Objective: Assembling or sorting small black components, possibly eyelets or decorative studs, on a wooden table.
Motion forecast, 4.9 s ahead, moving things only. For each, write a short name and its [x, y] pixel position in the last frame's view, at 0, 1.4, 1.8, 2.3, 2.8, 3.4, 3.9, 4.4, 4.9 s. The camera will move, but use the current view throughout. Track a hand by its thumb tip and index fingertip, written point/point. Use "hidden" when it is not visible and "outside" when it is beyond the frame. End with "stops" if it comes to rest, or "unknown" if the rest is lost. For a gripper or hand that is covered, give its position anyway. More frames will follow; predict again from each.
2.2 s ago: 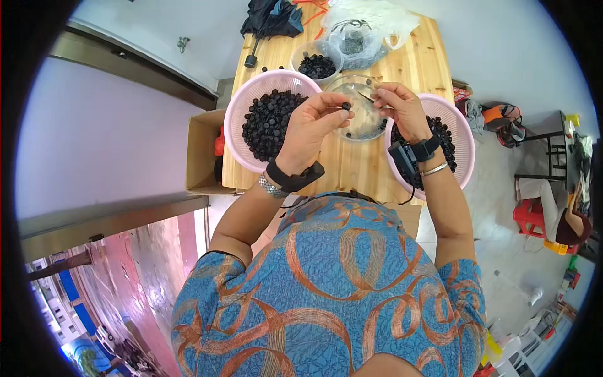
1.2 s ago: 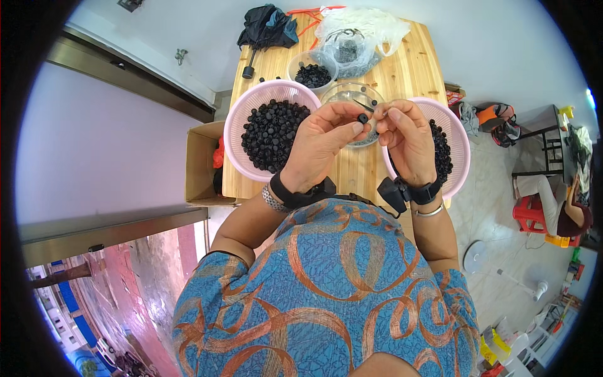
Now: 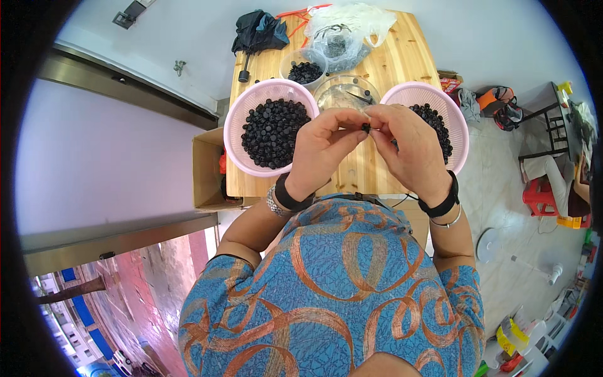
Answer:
small black plastic insert: [366, 127] [477, 178] [473, 159] [450, 139] [449, 138] [454, 149] [443, 146] [421, 131] [415, 120]
round black plastic cap: hidden hidden hidden [412, 117] [405, 122] [408, 126] [415, 135] [404, 121] [395, 112]
left hand: [361, 137]/[363, 119] [406, 128]/[411, 129] [428, 132]/[430, 126] [405, 123]/[411, 110] [400, 129]/[405, 114] [403, 135]/[407, 117] [408, 143]/[410, 124] [394, 127]/[398, 110] [382, 113]/[394, 103]
right hand: [378, 131]/[375, 113] [478, 184]/[478, 174] [476, 166]/[475, 153] [456, 146]/[449, 131] [455, 147]/[451, 129] [460, 155]/[451, 138] [451, 152]/[441, 139] [421, 139]/[428, 126] [410, 130]/[421, 116]

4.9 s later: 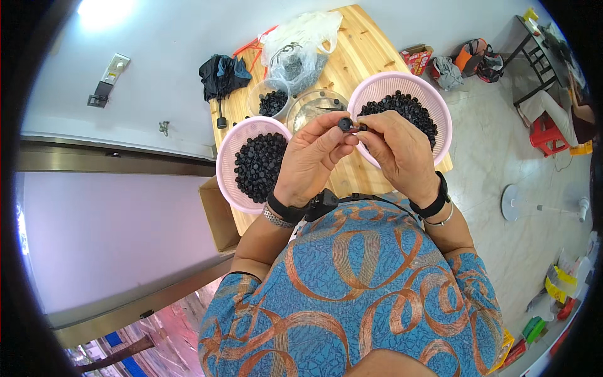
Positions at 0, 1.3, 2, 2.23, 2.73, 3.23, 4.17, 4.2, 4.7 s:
round black plastic cap: [346, 124] [350, 128] [348, 129] [348, 131] [341, 124] [336, 128] [335, 134] [335, 134] [334, 141]
left hand: [332, 130]/[342, 115] [335, 133]/[345, 119] [338, 133]/[346, 121] [339, 135]/[346, 123] [328, 129]/[343, 121] [320, 126]/[339, 123] [324, 140]/[335, 121] [324, 141]/[335, 121] [323, 149]/[332, 129]
right hand: [362, 139]/[367, 122] [361, 142]/[364, 124] [373, 145]/[360, 118] [370, 150]/[357, 123] [350, 136]/[346, 114] [347, 147]/[349, 124] [345, 143]/[346, 130] [345, 143]/[346, 130] [336, 158]/[342, 139]

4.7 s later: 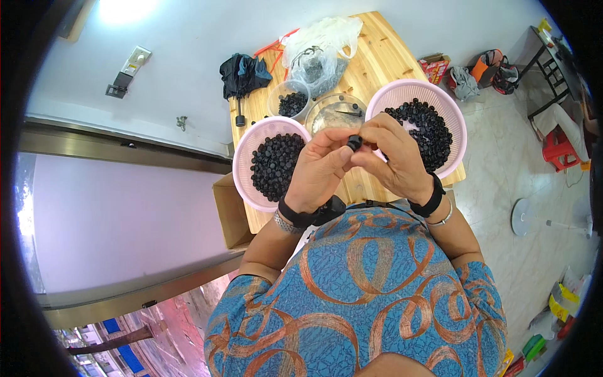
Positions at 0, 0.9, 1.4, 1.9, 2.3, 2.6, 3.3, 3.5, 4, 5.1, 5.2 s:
round black plastic cap: [354, 142] [353, 138] [351, 130] [291, 141] hidden hidden hidden hidden hidden hidden hidden
small black plastic insert: hidden hidden hidden hidden hidden hidden hidden hidden [266, 148] [337, 130] [341, 131]
left hand: [343, 149]/[352, 130] [337, 145]/[348, 128] [340, 138]/[347, 125] [282, 137]/[289, 137] [271, 118]/[270, 113] [295, 104]/[298, 101] [295, 101]/[294, 95] [280, 115]/[283, 109] [261, 152]/[263, 145] [330, 138]/[331, 126] [334, 140]/[334, 127]
right hand: [356, 159]/[362, 141] [357, 151]/[362, 137] [356, 144]/[358, 131] [361, 152]/[360, 137] [370, 159]/[369, 148] [365, 171]/[365, 158] [339, 124]/[339, 123] [336, 125]/[336, 124] [330, 127]/[334, 128] [348, 125]/[345, 120] [353, 127]/[351, 123]

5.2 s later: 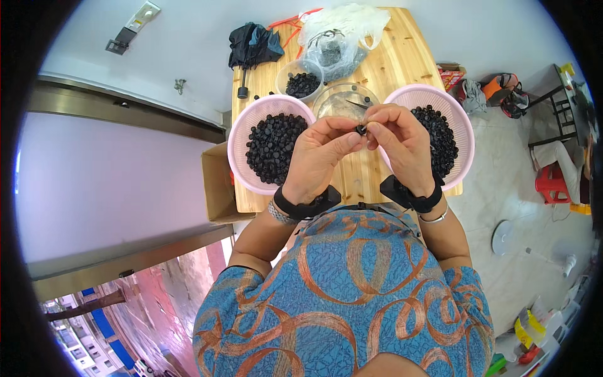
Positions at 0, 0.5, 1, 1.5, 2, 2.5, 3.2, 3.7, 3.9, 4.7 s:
small black plastic insert: [361, 129] [382, 143] [385, 151] [380, 143] [357, 147] [366, 144] [392, 135] [398, 145] [409, 138] [408, 141]
round black plastic cap: hidden hidden hidden hidden hidden hidden [394, 147] [392, 157] [380, 153] [390, 155]
left hand: [351, 137]/[353, 122] [373, 150]/[374, 134] unknown
right hand: [375, 128]/[373, 123] [396, 145]/[397, 139] [394, 159]/[400, 152] [418, 133]/[414, 122] [406, 138]/[406, 133] [396, 131]/[396, 126] [410, 145]/[410, 126] [401, 156]/[398, 137] [413, 147]/[410, 127] [418, 147]/[409, 131]

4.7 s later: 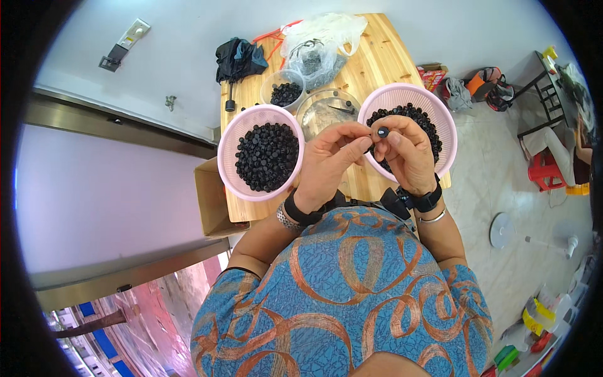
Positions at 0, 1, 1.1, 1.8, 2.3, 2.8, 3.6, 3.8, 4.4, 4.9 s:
small black plastic insert: [383, 132] [374, 137] [375, 137] [369, 143] [366, 144] [360, 145] [358, 148] [360, 147] hidden hidden
round black plastic cap: [367, 147] [342, 132] [344, 134] [347, 139] [351, 141] [349, 141] [353, 146] [356, 146] [357, 152] [354, 157]
left hand: [365, 143]/[368, 130] [331, 140]/[338, 122] [333, 142]/[339, 123] [334, 147]/[341, 127] [339, 148]/[347, 130] [337, 149]/[346, 130] [343, 155]/[348, 136] [345, 155]/[350, 137] [343, 156]/[357, 143] [340, 158]/[354, 149]
right hand: [393, 137]/[382, 123] [377, 145]/[374, 128] [380, 144]/[375, 130] [371, 153]/[372, 135] [368, 152]/[371, 139] [367, 155]/[370, 143] unknown

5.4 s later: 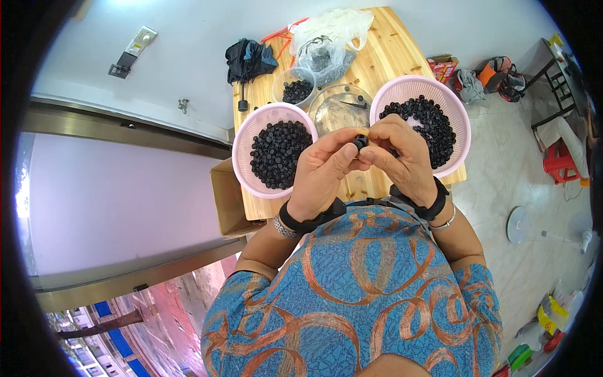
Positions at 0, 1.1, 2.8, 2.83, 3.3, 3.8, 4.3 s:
round black plastic cap: [360, 142] [339, 130] hidden hidden hidden hidden hidden
left hand: [346, 147]/[358, 130] [335, 136]/[340, 119] [273, 123]/[275, 123] [276, 116]/[278, 116] [295, 102]/[298, 98] [296, 94]/[296, 89] [288, 88]/[290, 83]
right hand: [364, 153]/[372, 139] [355, 135]/[351, 124] [348, 140]/[348, 139] [348, 140]/[349, 139] [342, 124]/[346, 122] [334, 134]/[336, 133] [323, 119]/[323, 120]

